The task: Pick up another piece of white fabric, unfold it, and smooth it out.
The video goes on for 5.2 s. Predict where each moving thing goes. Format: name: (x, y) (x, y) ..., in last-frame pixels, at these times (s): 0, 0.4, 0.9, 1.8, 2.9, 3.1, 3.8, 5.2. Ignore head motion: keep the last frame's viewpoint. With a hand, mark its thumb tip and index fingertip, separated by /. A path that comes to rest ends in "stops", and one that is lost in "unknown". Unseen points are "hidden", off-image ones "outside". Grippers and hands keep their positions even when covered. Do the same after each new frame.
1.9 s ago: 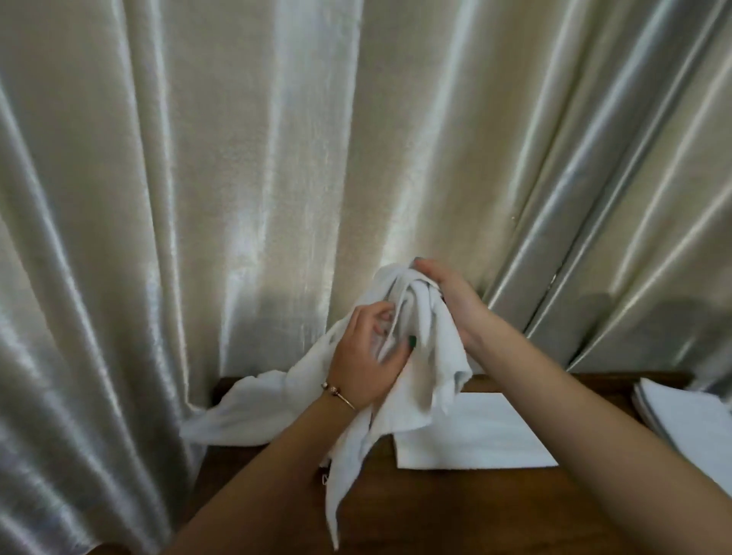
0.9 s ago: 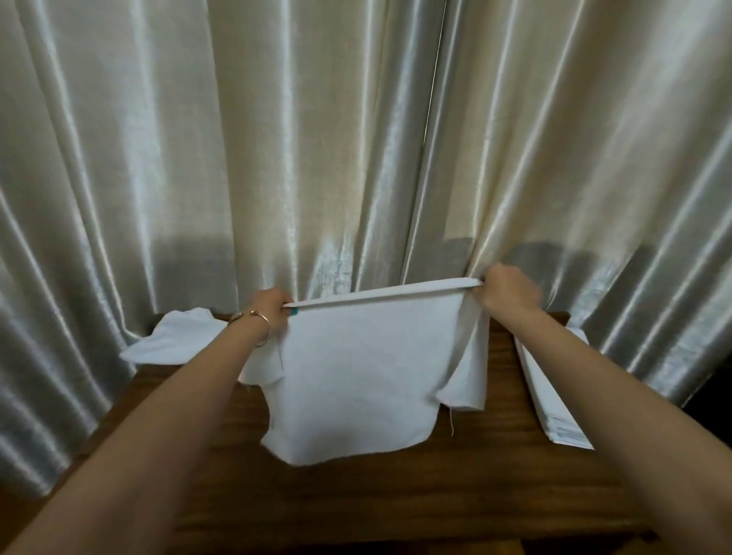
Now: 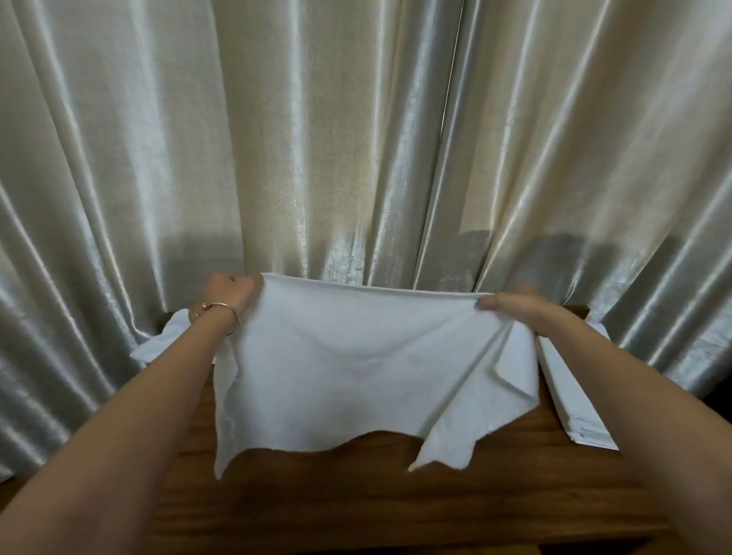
white fabric piece: (366, 366) (368, 379) (340, 396) (333, 372) (331, 369) (326, 356) (374, 349) (379, 345)
left hand: (253, 279)/(244, 296) (242, 297)/(230, 308) (291, 295)/(288, 308) (305, 272)/(292, 280) (258, 277)/(254, 287) (309, 287)/(315, 285) (363, 281)/(364, 269) (370, 267)/(381, 241)
right hand: (474, 305)/(490, 310) (496, 321)/(491, 327) (446, 322)/(459, 326) (372, 366)/(373, 363) (394, 290)/(386, 279) (353, 280)/(344, 288) (375, 286)/(399, 302) (367, 252)/(368, 248)

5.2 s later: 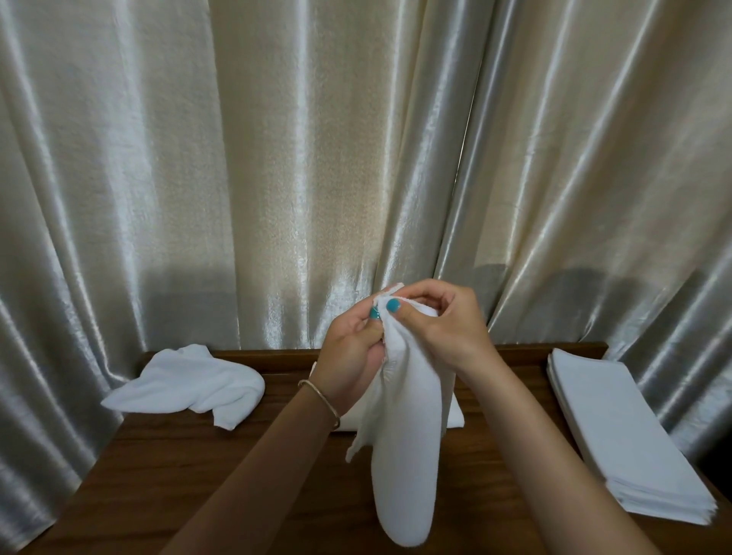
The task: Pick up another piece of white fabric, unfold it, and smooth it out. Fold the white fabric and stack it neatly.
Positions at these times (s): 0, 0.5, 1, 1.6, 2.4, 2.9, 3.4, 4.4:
white fabric piece: (406, 423) (390, 431) (354, 407) (359, 375) (385, 388) (399, 406) (415, 463) (401, 448)
left hand: (392, 322)/(403, 290) (372, 295)/(398, 301) (296, 259)/(310, 282) (250, 280)/(262, 301) (276, 300)/(282, 324) (289, 309)/(287, 340) (315, 362)/(316, 375) (367, 457)/(362, 425)
right hand: (389, 306)/(391, 302) (378, 305)/(385, 304) (394, 412)/(420, 411) (459, 330)/(461, 333) (494, 316)/(505, 329) (513, 327)/(516, 331) (481, 362)/(483, 364) (435, 464)/(434, 431)

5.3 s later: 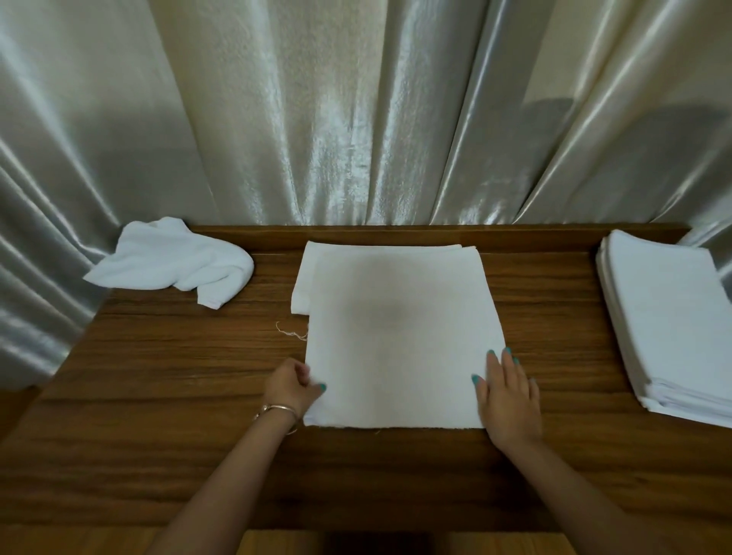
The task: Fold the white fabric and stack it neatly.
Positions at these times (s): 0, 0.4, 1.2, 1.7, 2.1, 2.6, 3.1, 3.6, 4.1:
white fabric piece: (398, 338) (400, 338) (403, 338) (411, 324) (404, 293) (399, 282) (402, 288) (396, 261) (395, 267)
left hand: (326, 385)/(310, 374) (322, 395)/(309, 396) (323, 393)/(312, 402) (316, 353)/(306, 336) (315, 307)/(324, 297) (326, 247)/(320, 253) (330, 253)/(322, 250) (389, 269)/(391, 284) (394, 279)/(382, 278)
right hand: (478, 376)/(493, 351) (478, 377)/(493, 351) (485, 376)/(505, 357) (507, 369)/(503, 348) (507, 316)/(501, 302) (479, 255)/(483, 267) (463, 266)/(471, 279) (461, 217)/(466, 222) (489, 233)/(490, 234)

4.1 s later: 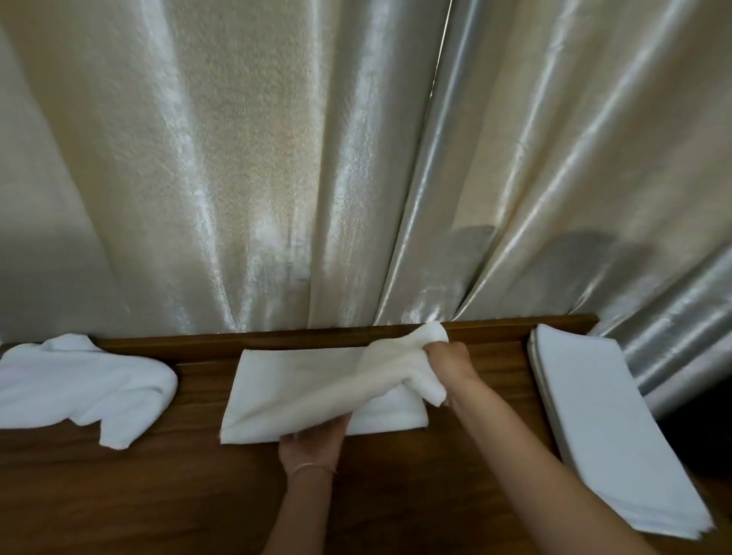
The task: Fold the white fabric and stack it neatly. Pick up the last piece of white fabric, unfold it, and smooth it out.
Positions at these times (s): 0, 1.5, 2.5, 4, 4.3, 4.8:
white fabric piece: (337, 391) (292, 331) hidden hidden hidden hidden
white fabric piece with frayed edge: (86, 387) (86, 387) (86, 387) (86, 387) (66, 391) (75, 373)
left hand: (336, 403)/(324, 396) (248, 374)/(237, 364) (306, 383)/(281, 349) (12, 426)/(9, 398) (25, 357)/(17, 345) (21, 302)/(27, 293)
right hand: (430, 353)/(431, 348) (403, 360)/(406, 369) (372, 373)/(390, 344) (116, 384)/(136, 337) (59, 398)/(65, 352) (83, 269)/(81, 291)

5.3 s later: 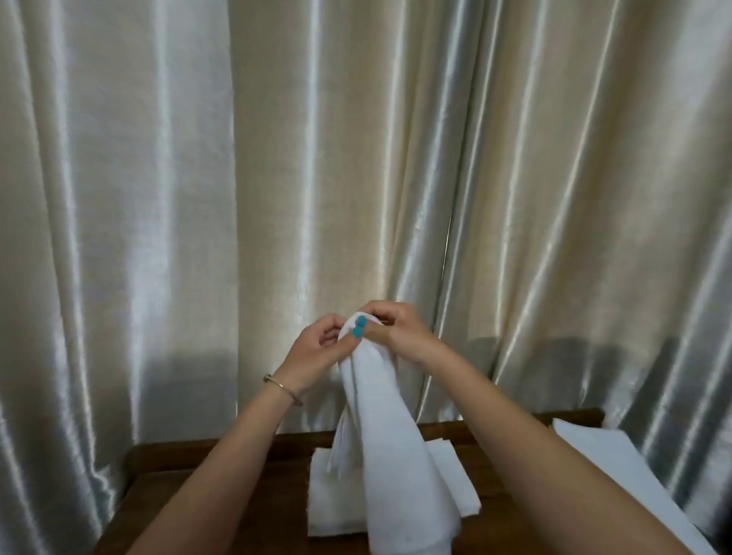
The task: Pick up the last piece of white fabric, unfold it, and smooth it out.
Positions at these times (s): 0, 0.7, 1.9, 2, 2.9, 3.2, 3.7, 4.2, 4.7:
white fabric piece with frayed edge: (389, 446) (391, 432) (390, 427) (391, 422) (385, 446) (390, 445) (400, 472) (402, 528) (418, 511)
left hand: (360, 336)/(357, 337) (362, 347)/(350, 364) (266, 396)/(277, 392) (262, 392)/(268, 391) (223, 388)/(227, 391) (230, 382)/(222, 403) (232, 394)/(237, 398) (367, 410)/(370, 414) (403, 399)/(400, 395)
right hand: (354, 327)/(353, 326) (475, 394)/(479, 375) (522, 372)/(512, 368) (525, 370)/(520, 355) (548, 364)/(546, 375) (557, 371)/(557, 355) (565, 370)/(549, 361) (447, 412)/(448, 419) (419, 423)/(412, 413)

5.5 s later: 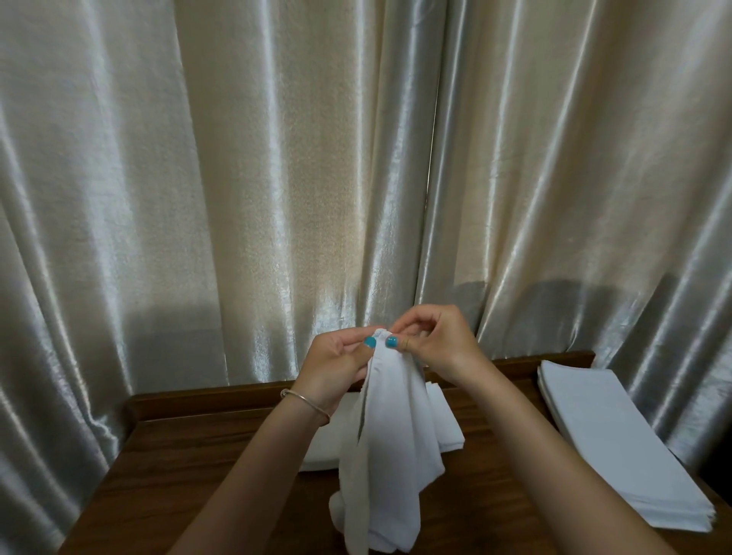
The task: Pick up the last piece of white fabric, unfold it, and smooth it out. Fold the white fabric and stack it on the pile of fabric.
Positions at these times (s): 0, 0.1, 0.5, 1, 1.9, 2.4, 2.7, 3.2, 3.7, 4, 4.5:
white fabric piece with frayed edge: (389, 446) (388, 446) (394, 452) (354, 406) (331, 383) (360, 375) (364, 390) (373, 466) (382, 483) (396, 490) (373, 466)
left hand: (384, 338)/(388, 327) (386, 338)/(389, 326) (385, 333)/(389, 328) (330, 280)/(338, 278) (229, 277)/(233, 271) (256, 291)/(261, 288) (263, 318)/(270, 320) (282, 387)/(282, 396) (318, 408)/(300, 397) (403, 421)/(407, 398) (451, 462)/(462, 456)
right hand: (387, 339)/(390, 333) (387, 340)/(390, 331) (379, 331)/(392, 330) (366, 378)/(389, 381) (436, 336)/(432, 331) (469, 314)/(461, 305) (478, 327)/(482, 308) (479, 357)/(478, 354) (432, 400)/(431, 388) (461, 470)/(443, 451) (479, 535)/(470, 519)

